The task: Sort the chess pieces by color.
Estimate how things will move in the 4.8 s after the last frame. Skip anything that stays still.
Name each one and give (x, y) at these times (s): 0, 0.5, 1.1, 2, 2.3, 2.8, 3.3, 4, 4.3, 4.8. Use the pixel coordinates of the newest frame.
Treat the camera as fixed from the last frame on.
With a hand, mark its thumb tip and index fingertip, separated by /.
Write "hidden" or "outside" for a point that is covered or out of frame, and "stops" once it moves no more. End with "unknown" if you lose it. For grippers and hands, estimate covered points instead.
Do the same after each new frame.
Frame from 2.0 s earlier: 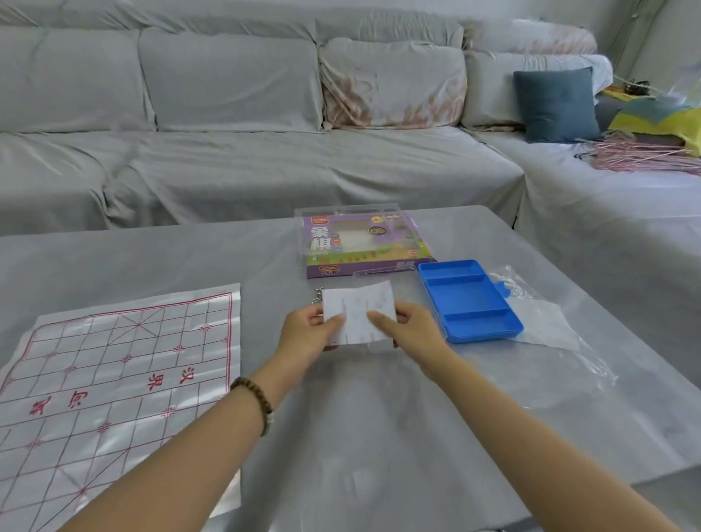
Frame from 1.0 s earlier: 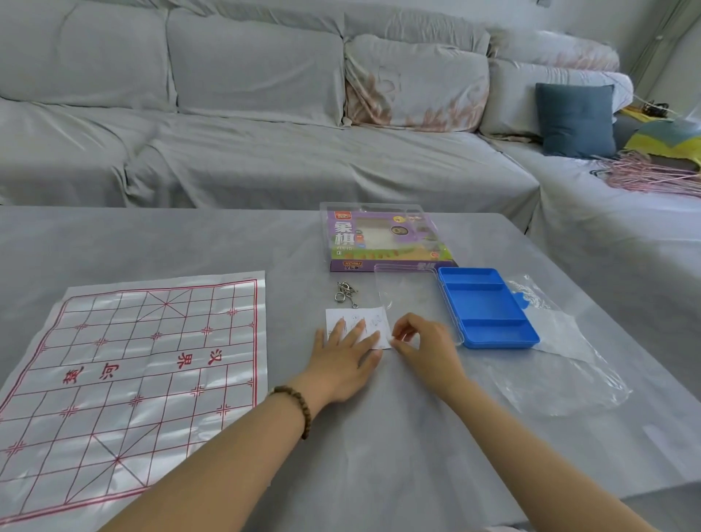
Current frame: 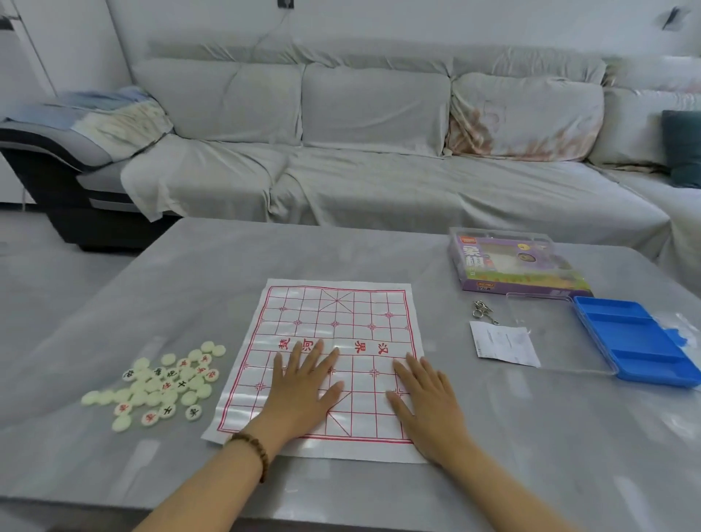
black-marked chess piece: (207, 347) (207, 347) (207, 347) (207, 347) (203, 342) (197, 337) (192, 332) stops
red-marked chess piece: (219, 350) (219, 350) (219, 350) (219, 350) (218, 343) (216, 333) (214, 325) (202, 325) stops
red-marked chess piece: hidden hidden hidden hidden hidden hidden hidden (190, 354) (189, 351) (204, 339)
left hand: (344, 383)/(337, 343) (402, 345)/(395, 315) (509, 376)/(500, 346) (310, 387)/(308, 353) (250, 371)/(249, 338) (185, 347)/(200, 331) (203, 327)/(200, 331) (186, 352)/(194, 347) (195, 348)/(193, 344) (174, 347)/(173, 346)
right hand: (399, 396)/(396, 353) (476, 346)/(479, 324) (566, 363)/(560, 342) (372, 398)/(371, 358) (332, 383)/(333, 348) (214, 358)/(212, 348) (222, 324)/(227, 323) (211, 345)/(202, 344) (204, 346)/(198, 345) (201, 340)/(203, 333)

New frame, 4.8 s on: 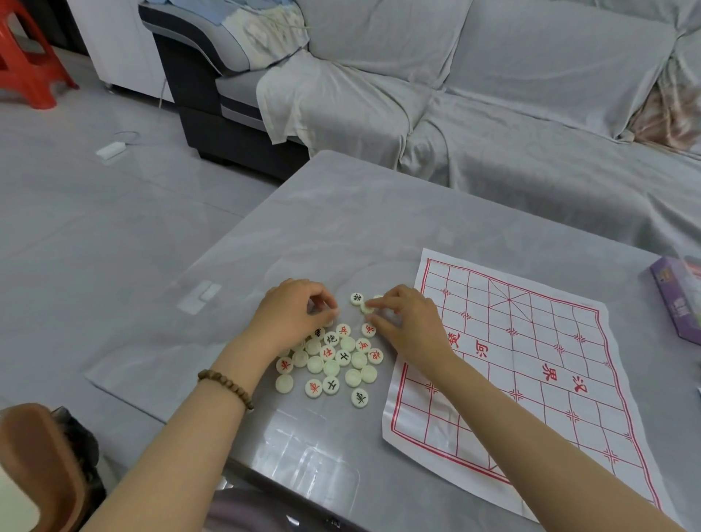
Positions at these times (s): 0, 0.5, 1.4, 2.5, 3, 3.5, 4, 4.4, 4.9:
black-marked chess piece: (357, 297) (357, 297) (357, 297) (358, 229) stops
black-marked chess piece: hidden (327, 319) (372, 233) stops
black-marked chess piece: (331, 339) (331, 339) (331, 339) (331, 339) (317, 332) (316, 300) (351, 246) (372, 239) (372, 242)
black-marked chess piece: hidden hidden (317, 332) (317, 332) (287, 324) (273, 315) (309, 280) (331, 259) (353, 237)
left hand: (338, 308)/(337, 306) (337, 321)/(329, 312) (313, 305)/(331, 292) (302, 290)/(318, 280) (270, 311)/(299, 307) (272, 328)/(291, 301) (341, 246)/(349, 251) (356, 223)/(368, 234) (326, 300)/(341, 291)
right hand: (367, 309)/(365, 299) (371, 288)/(370, 290) (378, 325)/(363, 315) (365, 243)/(362, 230) (338, 330)/(312, 320) (328, 315)/(317, 293) (360, 256)/(352, 241) (379, 244)/(370, 225) (379, 324)/(360, 301)

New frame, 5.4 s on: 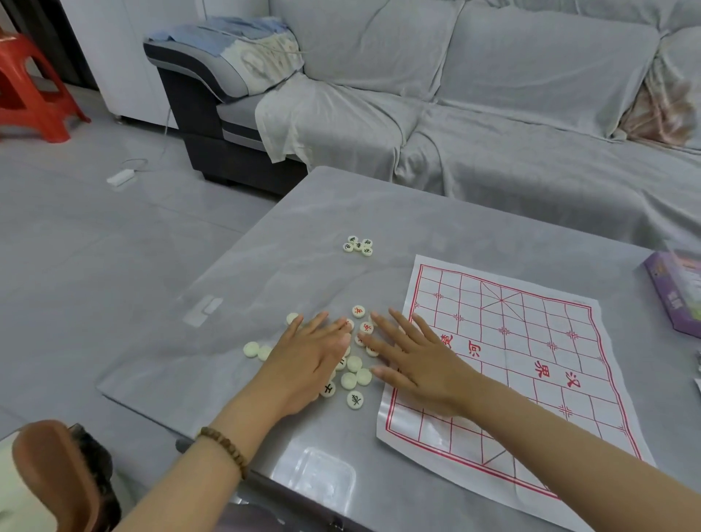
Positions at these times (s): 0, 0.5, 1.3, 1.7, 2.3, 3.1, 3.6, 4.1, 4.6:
red-marked chess piece: (358, 312) (326, 292) (314, 283) stops
red-marked chess piece: (366, 328) (341, 311) hidden hidden hidden hidden hidden hidden hidden
red-marked chess piece: (348, 325) (319, 300) (298, 295) stops
red-marked chess piece: hidden hidden (287, 330) (305, 324) (309, 306) stops
black-marked chess piece: hidden hidden hidden (287, 322) (296, 320) (321, 326) (347, 265) (351, 252) (351, 252)
left hand: (341, 340)/(356, 313) (316, 312)/(326, 289) (279, 322)/(302, 306) (289, 327)/(294, 312) (286, 307)/(289, 309) (328, 330)/(324, 315) (292, 305)/(299, 300) (320, 343)/(326, 331) (345, 344)/(353, 335)
right hand: (379, 366)/(360, 324) (336, 325)/(331, 290) (291, 334)/(291, 324) (315, 318)/(318, 323) (355, 305)/(338, 302) (339, 318)/(320, 318) (351, 270)/(348, 262) (355, 325)/(343, 305) (355, 359)/(351, 348)

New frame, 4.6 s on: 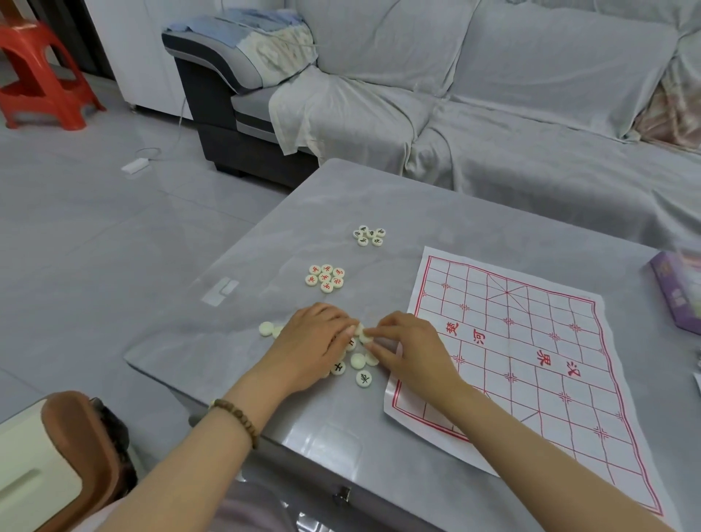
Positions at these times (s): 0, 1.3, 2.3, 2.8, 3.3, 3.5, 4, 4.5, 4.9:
black-marked chess piece: (350, 343) (350, 343) (350, 343) (350, 343) (351, 340) (368, 325) hidden hidden hidden
red-marked chess piece: hidden (376, 321) (369, 321) (334, 271) hidden hidden hidden hidden hidden
left hand: (357, 325)/(363, 318) (368, 359)/(365, 344) (327, 298)/(331, 293) (306, 291)/(314, 283) (324, 303)/(331, 294) (328, 306)/(335, 296) (348, 311)/(357, 295) (328, 285)/(335, 267) (319, 290)/(323, 271)
right hand: (365, 340)/(361, 331) (379, 330)/(380, 333) (383, 346)/(368, 311) (342, 292)/(332, 270) (349, 337)/(341, 305) (365, 326)/(353, 302) (381, 368)/(359, 337) (356, 353)/(352, 311) (365, 285)/(369, 257)

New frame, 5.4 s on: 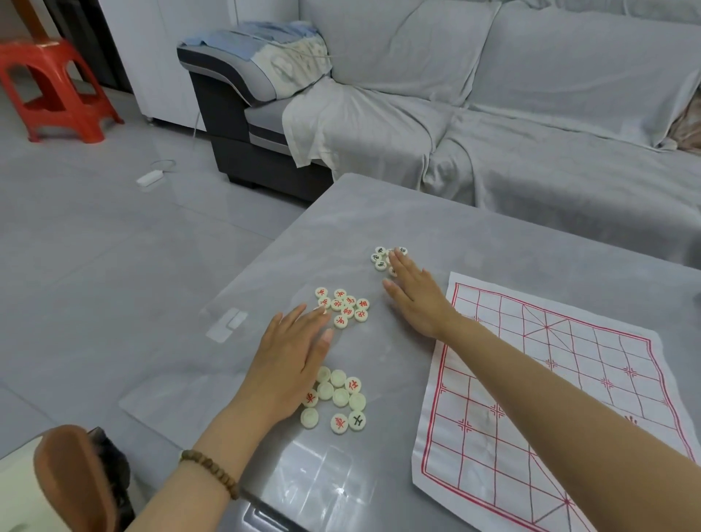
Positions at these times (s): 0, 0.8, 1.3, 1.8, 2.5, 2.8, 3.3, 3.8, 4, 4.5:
red-marked chess piece: (354, 385) (354, 385) (354, 385) (354, 385) (354, 385) (354, 385) (354, 385) (354, 385) (354, 385) (349, 371)
black-marked chess piece: hidden hidden hidden (322, 360) (322, 346) (318, 345) hidden hidden hidden hidden
red-marked chess piece: hidden hidden hidden (287, 380) (304, 361) (305, 362) (305, 362) (305, 362) (305, 362) hidden
left hand: (329, 333)/(335, 306) (314, 380)/(326, 360) (313, 343)/(314, 345) (298, 387)/(304, 374) (305, 349)/(303, 350) (293, 337)/(297, 335) (304, 353)/(322, 341) (312, 343)/(318, 312) (286, 329)/(312, 327) (316, 383)/(328, 340)
right hand: (386, 280)/(390, 251) (341, 377)/(335, 363) (332, 355)/(333, 346) (316, 360)/(319, 351) (340, 346)/(336, 344) (325, 369)/(311, 342) (374, 357)/(374, 322) (373, 286)/(379, 264) (369, 307)/(355, 287) (371, 392)/(345, 360)

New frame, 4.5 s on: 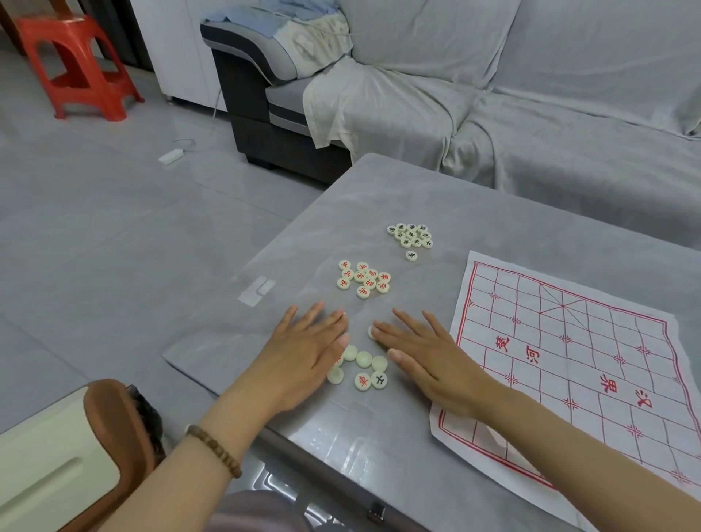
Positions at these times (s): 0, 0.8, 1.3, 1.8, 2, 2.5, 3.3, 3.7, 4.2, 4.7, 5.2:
red-marked chess piece: (363, 381) (363, 381) (393, 392) (375, 298) hidden hidden hidden hidden hidden hidden hidden
red-marked chess piece: (373, 332) (373, 294) (373, 294) hidden hidden hidden hidden hidden hidden hidden hidden
red-marked chess piece: (335, 358) (336, 357) (333, 337) (357, 299) (355, 293) stops
black-marked chess piece: hidden hidden (387, 364) (387, 364) (387, 364) (387, 364) (387, 364) (398, 368) (397, 353) (401, 354) (404, 354)
black-marked chess piece: hidden hidden (373, 362) (373, 362) (373, 362) (373, 362) (373, 362) (373, 362) (373, 362) (388, 355) (391, 349)
left hand: (346, 337)/(353, 305) (331, 355)/(351, 335) (329, 348)/(341, 322) (347, 307)/(356, 285) (341, 299)/(349, 274) (368, 376)/(351, 313) (400, 368)/(389, 309) (366, 378)/(364, 357) (364, 354)/(346, 361) (354, 352)/(356, 340) (349, 322)/(345, 318)
right hand: (395, 349)/(368, 324) (375, 396)/(354, 373) (405, 397)/(381, 383) (385, 316)/(374, 290) (376, 313)/(367, 285) (423, 380)/(400, 344) (406, 302)/(403, 274) (384, 370)/(376, 350) (391, 342)/(389, 339) (383, 351)/(387, 346) (365, 350)/(364, 338)

